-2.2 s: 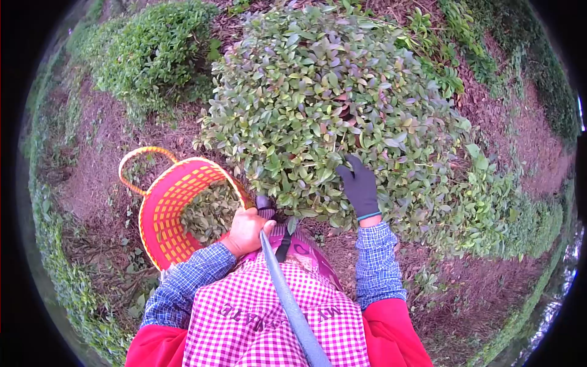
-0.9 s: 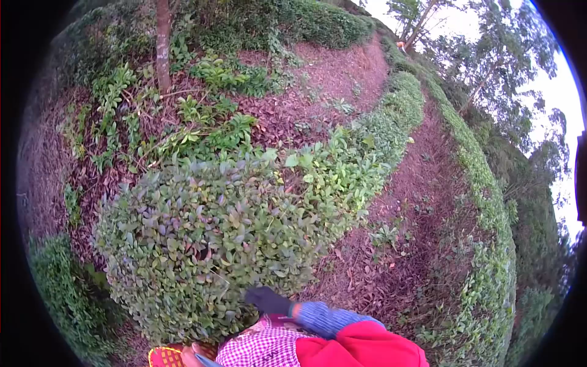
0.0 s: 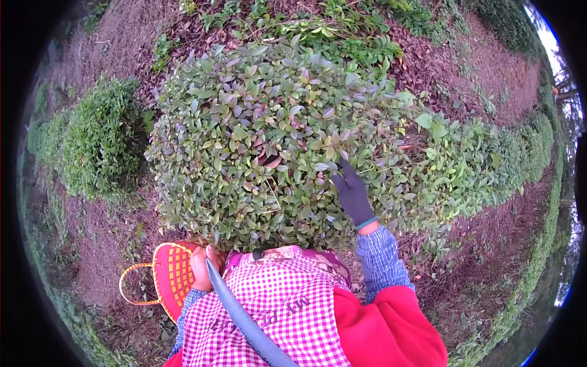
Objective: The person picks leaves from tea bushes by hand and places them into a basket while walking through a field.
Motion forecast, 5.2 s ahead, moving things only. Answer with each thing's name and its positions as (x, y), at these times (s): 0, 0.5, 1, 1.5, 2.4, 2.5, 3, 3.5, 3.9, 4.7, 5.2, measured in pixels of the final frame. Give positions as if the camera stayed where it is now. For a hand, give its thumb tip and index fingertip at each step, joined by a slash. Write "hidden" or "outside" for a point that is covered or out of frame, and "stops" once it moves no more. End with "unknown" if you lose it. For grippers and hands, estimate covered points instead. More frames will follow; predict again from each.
red and yellow woven basket: (178, 277) (182, 279) (186, 273) (189, 279) (185, 270) (180, 266) (175, 257) (171, 253) (169, 248) stops
handful of tea leaves: hidden (318, 163) (331, 141) (349, 182) (339, 162) (312, 154) (346, 153) (327, 120) (355, 147) (294, 125) (323, 130)
left hand: (210, 245)/(211, 258) (220, 245)/(219, 259) (230, 240)/(227, 254) (228, 241)/(228, 258) (216, 231)/(219, 250) (215, 227)/(217, 246) (211, 223)/(211, 241) (208, 218)/(207, 235) stops
right hand: (336, 176)/(339, 164) (304, 184)/(306, 187) (338, 155)/(337, 145) (336, 183)/(334, 184) (329, 164)/(323, 160) (312, 161)/(307, 142) (326, 150)/(321, 149) (313, 123)/(314, 122) (343, 145)/(339, 144) (284, 132)/(284, 118) (297, 122)/(294, 120)

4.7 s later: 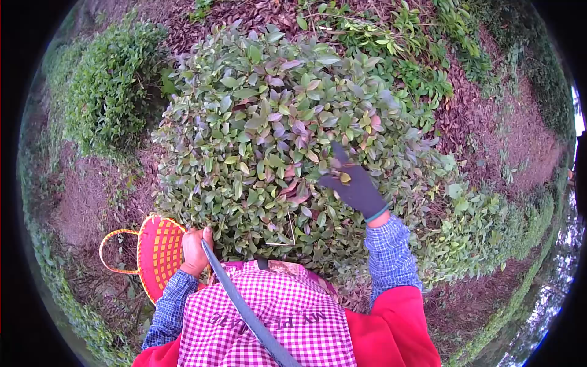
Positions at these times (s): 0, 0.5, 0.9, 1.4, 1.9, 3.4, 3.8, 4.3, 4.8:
red and yellow woven basket: (161, 256) (163, 255) (160, 257) (159, 256) (153, 268) (160, 267) (157, 266) (157, 261) (155, 258)
handful of tea leaves: (339, 172) (370, 199) (294, 155) (357, 145) hidden (332, 122) (307, 123) (334, 100) (329, 132)
right hand: (326, 178)/(330, 158) (346, 178)/(343, 172) (301, 162)/(297, 142) (337, 137)/(339, 125) (313, 142)/(319, 132) (313, 121)/(312, 115) (283, 126)/(286, 115) (319, 95)/(316, 87) (308, 141)/(312, 124)

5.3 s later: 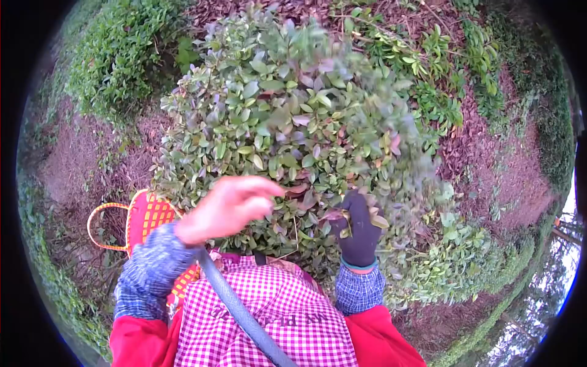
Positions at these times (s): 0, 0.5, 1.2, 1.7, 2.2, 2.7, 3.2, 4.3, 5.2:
red and yellow woven basket: (158, 237) (158, 237) (158, 237) (143, 237) (142, 234) (139, 230) (137, 230) (148, 225) (142, 225)
handful of tea leaves: (361, 216) (347, 194) (289, 124) (363, 115) (364, 109) (305, 70) (375, 93) (445, 141) (340, 59)
left hand: (267, 207)/(277, 193) (297, 214)/(290, 221) (135, 175)/(135, 157) (194, 201)/(193, 183) (197, 198)/(195, 181) stops
right hand: (347, 211)/(347, 205) (327, 190)/(333, 174) (286, 129)/(286, 115) (349, 107)/(343, 110) (345, 98)/(341, 97) (299, 74)/(305, 57) (360, 80)/(353, 72) (447, 140)/(443, 131) (332, 66)/(333, 60)

